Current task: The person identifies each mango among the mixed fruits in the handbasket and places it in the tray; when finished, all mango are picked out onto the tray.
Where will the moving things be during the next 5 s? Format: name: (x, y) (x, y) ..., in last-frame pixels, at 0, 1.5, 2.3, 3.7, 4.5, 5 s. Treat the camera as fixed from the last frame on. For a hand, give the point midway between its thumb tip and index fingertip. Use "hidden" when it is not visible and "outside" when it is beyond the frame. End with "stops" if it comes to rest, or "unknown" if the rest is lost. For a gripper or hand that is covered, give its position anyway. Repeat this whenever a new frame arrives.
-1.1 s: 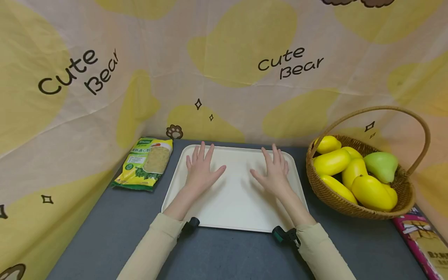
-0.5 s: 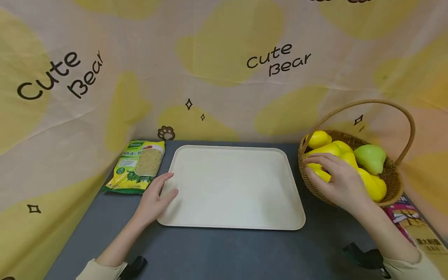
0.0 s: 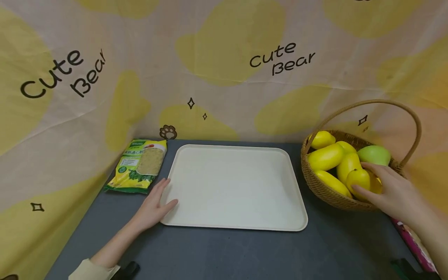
yellow mango: (360, 183) (307, 168) (226, 177) (197, 162) stops
right hand: (355, 174) (303, 166) (224, 173) (202, 151) (195, 158) (194, 158)

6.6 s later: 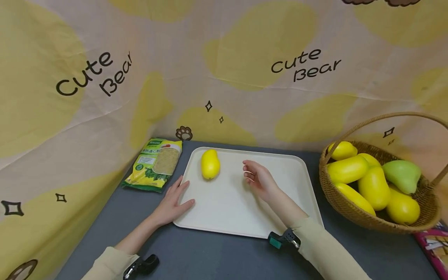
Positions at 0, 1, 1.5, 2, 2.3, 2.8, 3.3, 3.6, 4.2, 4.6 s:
yellow mango: (374, 187) (374, 187) (372, 183) (376, 186) (381, 179) (342, 175) (287, 180) (267, 181) (245, 173) (237, 167)
right hand: (241, 163) (359, 174) (365, 178) (368, 176) (374, 169) (338, 166) (282, 172) (262, 173) (241, 165) (234, 159)

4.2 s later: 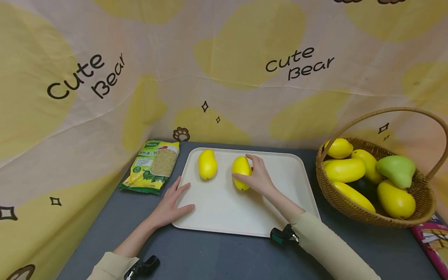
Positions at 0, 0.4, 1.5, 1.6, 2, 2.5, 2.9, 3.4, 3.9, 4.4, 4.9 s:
yellow mango: (242, 173) (234, 167) stops
right hand: (238, 165) (230, 159) (228, 155) (228, 155) (227, 156) (232, 155) (245, 160) (310, 156) (347, 179) (344, 191) (347, 192)

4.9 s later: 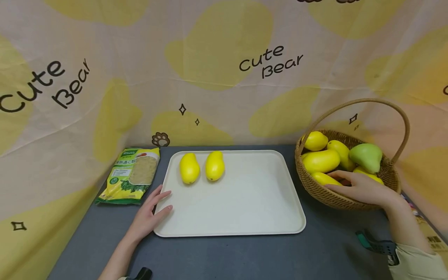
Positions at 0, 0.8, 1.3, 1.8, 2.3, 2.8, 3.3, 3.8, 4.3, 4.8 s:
yellow mango: (327, 181) (336, 174) (328, 183) (326, 181) (332, 163) (299, 161) (262, 173) (248, 171) (240, 166) (239, 165)
right hand: (324, 183) (341, 167) (330, 171) (324, 183) (335, 161) (302, 159) (265, 173) (249, 167) (243, 164) (242, 161)

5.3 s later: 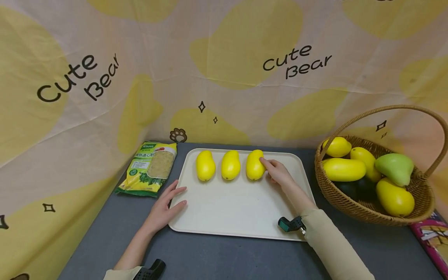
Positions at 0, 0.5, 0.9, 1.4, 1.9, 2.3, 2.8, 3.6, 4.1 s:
yellow mango: (344, 170) (344, 170) (344, 170) (344, 170) (344, 170) (344, 170) (344, 170) (346, 170) (359, 174)
right hand: (260, 161) (260, 161) (261, 161) (262, 162) (264, 162) (270, 162) (285, 175) (332, 162) (345, 175)

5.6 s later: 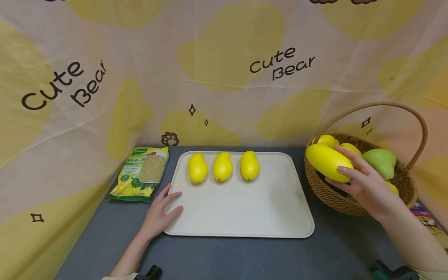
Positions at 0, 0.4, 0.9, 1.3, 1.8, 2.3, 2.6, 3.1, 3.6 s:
yellow mango: (329, 163) (293, 170) (279, 171) (278, 167) (277, 165) stops
right hand: (334, 158) (295, 164) (281, 168) (279, 164) (277, 163) (274, 166) (275, 165) (279, 167) (284, 179)

